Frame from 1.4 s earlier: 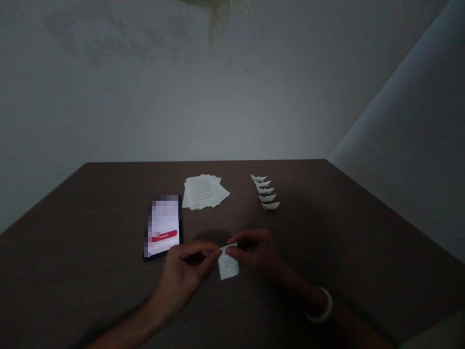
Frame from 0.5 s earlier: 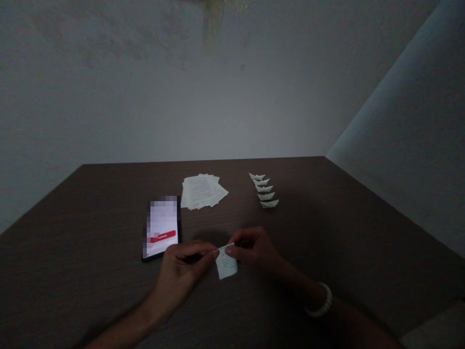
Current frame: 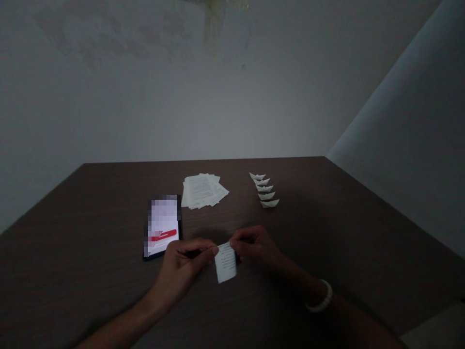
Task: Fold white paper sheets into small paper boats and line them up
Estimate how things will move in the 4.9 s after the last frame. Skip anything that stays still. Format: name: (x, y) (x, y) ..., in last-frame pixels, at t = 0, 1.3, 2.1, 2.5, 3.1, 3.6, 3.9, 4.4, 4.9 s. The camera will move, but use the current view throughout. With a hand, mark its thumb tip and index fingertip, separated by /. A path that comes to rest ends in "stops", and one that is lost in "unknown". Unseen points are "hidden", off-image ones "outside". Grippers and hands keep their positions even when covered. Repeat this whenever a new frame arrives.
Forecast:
left hand: (218, 250)/(221, 259) (219, 252)/(223, 260) (211, 246)/(215, 250) (210, 250)/(213, 253) (210, 252)/(213, 253) (211, 252)/(213, 253) (213, 259)/(213, 249) (212, 271)/(215, 246) (212, 271)/(214, 247)
right hand: (230, 246)/(230, 251) (227, 248)/(227, 250) (225, 247)/(225, 246) (226, 248)/(225, 247) (227, 250)/(225, 247) (227, 259)/(226, 248) (228, 264)/(225, 247) (231, 274)/(225, 250) (238, 288)/(230, 282)

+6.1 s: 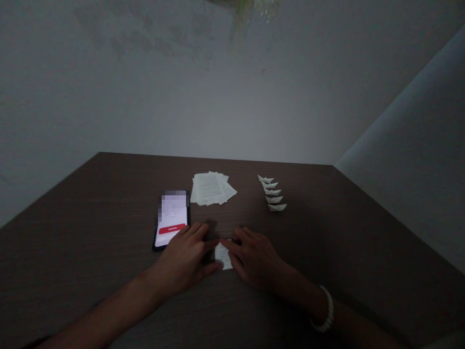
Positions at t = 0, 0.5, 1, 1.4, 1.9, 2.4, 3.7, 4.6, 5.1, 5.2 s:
folded white printed paper: (224, 255) (225, 255) (225, 255) (225, 254) (225, 255) (225, 256) (226, 257) (230, 247) stops
left hand: (219, 265)/(221, 245) (219, 266)/(220, 246) (220, 266)/(228, 243) (218, 266)/(220, 247) (221, 266)/(220, 248) (218, 259)/(223, 240) (220, 249)/(222, 256) (219, 263)/(232, 264) stops
right hand: (232, 255)/(223, 245) (238, 253)/(230, 244) (235, 255)/(230, 244) (234, 256)/(230, 244) (242, 282)/(238, 277) (230, 252)/(227, 242) (231, 250)/(231, 251) (244, 245)/(237, 232) (239, 248)/(233, 231) (240, 242)/(237, 224)

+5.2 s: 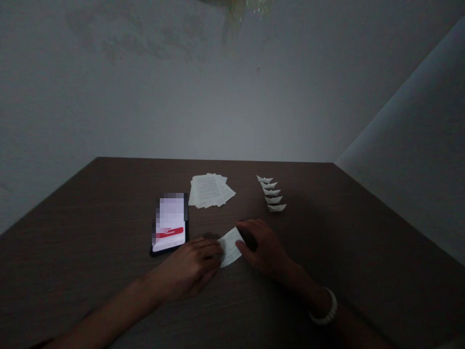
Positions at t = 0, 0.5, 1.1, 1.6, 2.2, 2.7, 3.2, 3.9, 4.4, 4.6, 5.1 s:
left hand: (219, 268)/(228, 269) (215, 256)/(219, 235) (217, 255)/(228, 248) (219, 256)/(225, 252) (218, 256)/(220, 254) (218, 257)/(219, 254) (218, 257)/(220, 252) (222, 253)/(217, 244) (223, 265)/(226, 267) (223, 267)/(227, 269) (221, 267)/(228, 271)
right hand: (239, 244)/(235, 226) (239, 246)/(233, 237) (237, 250)/(227, 241) (239, 249)/(232, 243) (240, 249)/(234, 244) (242, 251)/(237, 247) (242, 250)/(239, 246) (239, 245)/(233, 230) (237, 244)/(235, 222) (240, 243)/(238, 220) (237, 253)/(231, 244)

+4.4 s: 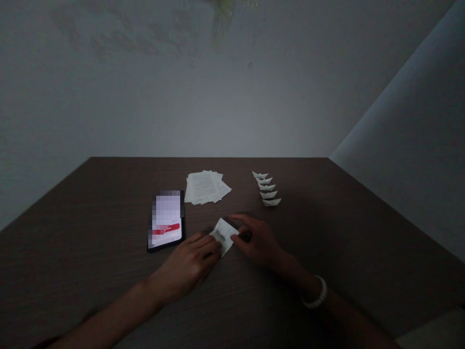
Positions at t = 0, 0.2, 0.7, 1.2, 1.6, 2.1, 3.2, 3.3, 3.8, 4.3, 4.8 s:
left hand: (219, 259)/(222, 260) (218, 260)/(223, 263) (216, 260)/(223, 264) (215, 261)/(224, 265) (215, 261)/(225, 265) (214, 260)/(224, 266) (218, 243)/(219, 246) (218, 241)/(218, 246) (217, 237)/(218, 242) stops
right hand: (233, 239)/(230, 217) (235, 238)/(233, 216) (233, 247)/(227, 238) (232, 249)/(227, 236) (232, 249)/(227, 237) (233, 249)/(226, 234) (230, 251)/(228, 237) (229, 251)/(228, 237) (229, 249)/(227, 238) (228, 250)/(227, 238) (226, 245)/(229, 239)

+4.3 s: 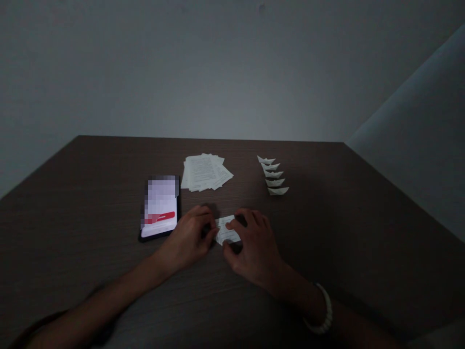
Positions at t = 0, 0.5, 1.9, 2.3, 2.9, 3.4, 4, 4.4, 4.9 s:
left hand: (216, 229)/(215, 234) (217, 229)/(217, 233) (215, 228)/(217, 226) (216, 228)/(218, 231) (206, 245)/(221, 240) (208, 244)/(220, 240) (207, 245)/(221, 240) (208, 244)/(221, 239) (213, 249)/(224, 245)

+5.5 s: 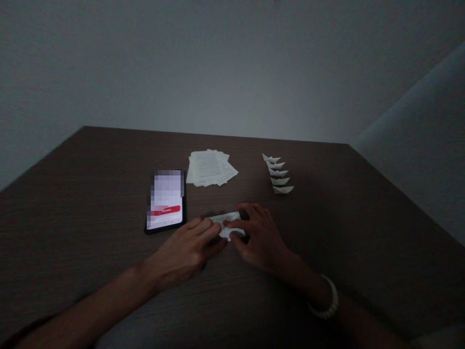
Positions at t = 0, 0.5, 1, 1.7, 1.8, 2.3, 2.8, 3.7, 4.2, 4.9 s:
left hand: (217, 246)/(228, 242) (213, 239)/(220, 238) (211, 239)/(218, 239) (211, 239)/(217, 240) (211, 239)/(217, 239) (204, 257)/(225, 248) (206, 263)/(228, 246) (201, 262)/(229, 243) (202, 259)/(222, 236) (205, 260)/(226, 242)
right hand: (234, 234)/(225, 226) (233, 235)/(225, 226) (235, 239)/(222, 235) (240, 247)/(226, 245) (240, 248)/(227, 246) stops

